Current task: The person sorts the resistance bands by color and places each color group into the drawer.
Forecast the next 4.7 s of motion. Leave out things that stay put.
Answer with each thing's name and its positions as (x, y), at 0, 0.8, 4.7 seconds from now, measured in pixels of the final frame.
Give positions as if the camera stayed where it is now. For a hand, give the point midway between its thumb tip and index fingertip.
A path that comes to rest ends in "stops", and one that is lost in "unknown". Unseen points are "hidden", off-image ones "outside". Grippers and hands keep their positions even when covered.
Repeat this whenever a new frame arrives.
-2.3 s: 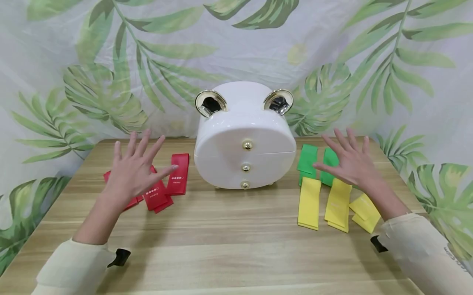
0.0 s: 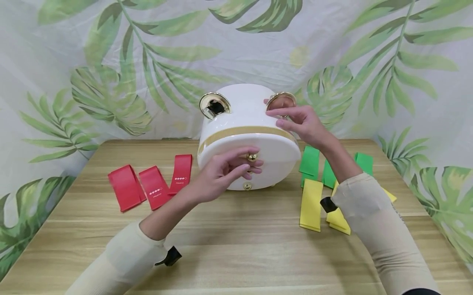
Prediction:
white top drawer with gold knob: (251, 148) (251, 159) (251, 162)
left hand: (242, 160) (244, 174) (171, 154)

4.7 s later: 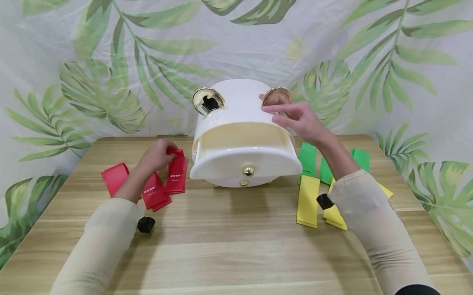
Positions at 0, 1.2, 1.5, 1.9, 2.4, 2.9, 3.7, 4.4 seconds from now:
red resistance band: (177, 171) (168, 128) (175, 119) (209, 111) (272, 116) (274, 140) (249, 146) (247, 147)
left hand: (165, 152) (150, 105) (148, 87) (182, 79) (260, 91) (250, 125) (216, 146) (182, 119)

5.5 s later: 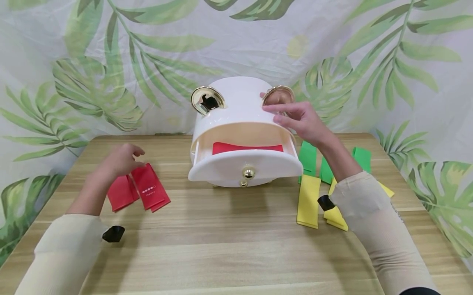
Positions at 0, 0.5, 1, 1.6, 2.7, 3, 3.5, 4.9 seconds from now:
red resistance band: (150, 187) (152, 184) (153, 182) (159, 161) (168, 130) (179, 121) (226, 111) (242, 143)

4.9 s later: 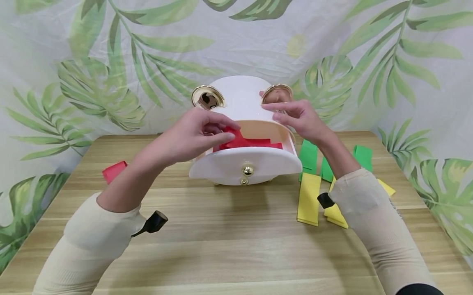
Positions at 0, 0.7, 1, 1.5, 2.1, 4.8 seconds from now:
red resistance band: (115, 171) (115, 171) (115, 171) (115, 171) (115, 171) (134, 154)
left hand: (225, 137) (214, 142) (208, 143) (206, 144) (192, 144) (116, 141)

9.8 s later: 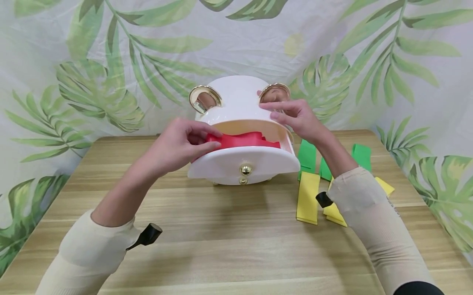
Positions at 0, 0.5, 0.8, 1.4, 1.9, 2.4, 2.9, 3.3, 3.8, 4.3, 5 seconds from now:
white top drawer with gold knob: (245, 158) (245, 158) (245, 158) (244, 158) (243, 141) stops
left hand: (210, 144) (204, 142) (197, 135) (237, 176) (237, 153) (217, 134) (194, 117) (203, 112) stops
right hand: (253, 113) (253, 113) (252, 113) (252, 113) (253, 113) (253, 112) (253, 112) (252, 112) (255, 112) (288, 124) (231, 170)

